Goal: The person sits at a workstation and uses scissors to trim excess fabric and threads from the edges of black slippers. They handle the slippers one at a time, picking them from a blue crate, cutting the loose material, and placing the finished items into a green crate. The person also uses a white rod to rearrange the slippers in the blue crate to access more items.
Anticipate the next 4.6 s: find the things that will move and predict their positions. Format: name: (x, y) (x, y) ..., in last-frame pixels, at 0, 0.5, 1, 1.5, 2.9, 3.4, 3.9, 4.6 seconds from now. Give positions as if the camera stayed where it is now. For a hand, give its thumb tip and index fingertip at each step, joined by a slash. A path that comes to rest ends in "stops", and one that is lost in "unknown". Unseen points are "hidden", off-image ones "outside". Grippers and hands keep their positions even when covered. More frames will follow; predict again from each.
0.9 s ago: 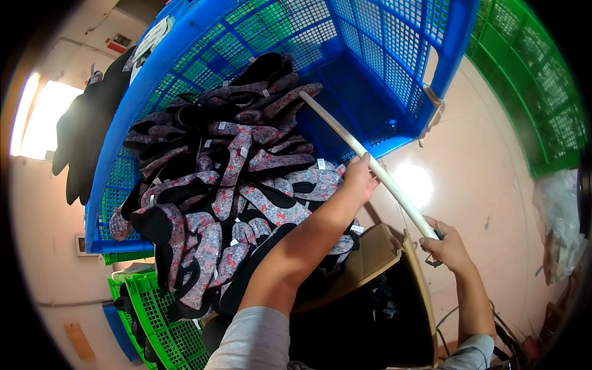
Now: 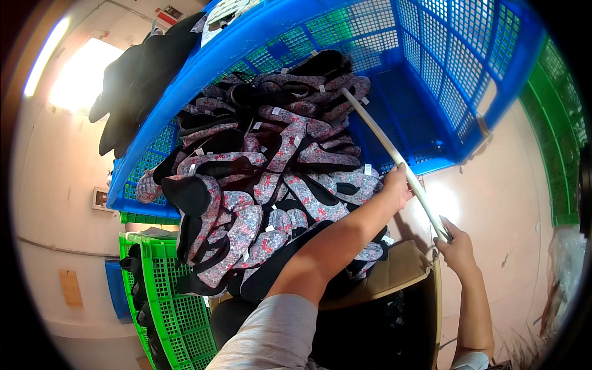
white rod: (400, 161) (400, 170) (409, 172) (409, 152) (396, 150) (374, 149) (383, 149) (389, 144)
black-handled scissors: (446, 236) (448, 247) (453, 261) (442, 230) (462, 234) (467, 206) (466, 223) (479, 196)
left hand: (402, 162)/(408, 167) (403, 172)/(407, 176) (413, 174)/(416, 179) (410, 151)/(415, 156) (406, 151)/(397, 153) (359, 125)/(359, 132) (370, 122)/(371, 130) (370, 119)/(373, 126)
right hand: (438, 240)/(442, 218) (439, 250)/(442, 228) (441, 254)/(444, 233) (433, 230)/(440, 210) (451, 236)/(453, 210) (467, 215)/(454, 189) (462, 228)/(454, 201) (479, 208)/(464, 182)

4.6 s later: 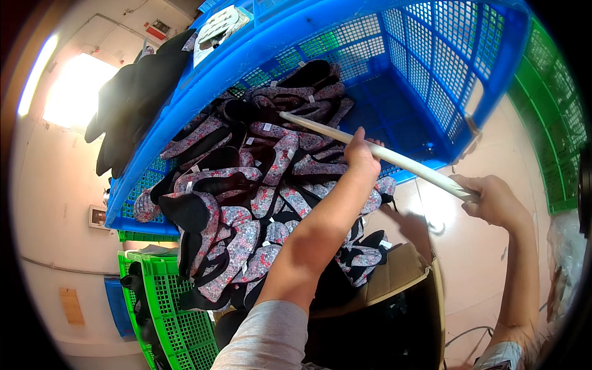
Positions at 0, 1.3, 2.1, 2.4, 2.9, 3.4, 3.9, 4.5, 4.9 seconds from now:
white rod: (380, 152) (355, 160) (379, 169) (385, 176) (383, 175) (380, 174) (375, 171) (369, 158) (387, 163)
black-handled scissors: (472, 195) (438, 211) (455, 251) (448, 232) (444, 232) (439, 233) (430, 226) (432, 232) (459, 253)
black slipper with floral lining: (282, 97) (282, 97) (282, 97) (282, 97) (282, 97) (282, 97) (282, 97) (293, 97) (298, 95)
left hand: (360, 128)/(364, 135) (336, 134)/(337, 142) (389, 167)/(387, 172) (380, 162)/(384, 170) (375, 161)/(380, 168) (372, 161)/(377, 167) (363, 153)/(368, 159) (375, 156)/(374, 158) (416, 188)/(409, 182)
right hand: (472, 207)/(455, 182) (432, 221)/(420, 195) (446, 256)/(443, 231) (443, 242)/(439, 220) (440, 239)/(436, 215) (436, 240)/(432, 217) (426, 233)/(423, 209) (425, 239)/(427, 220) (453, 256)/(460, 239)

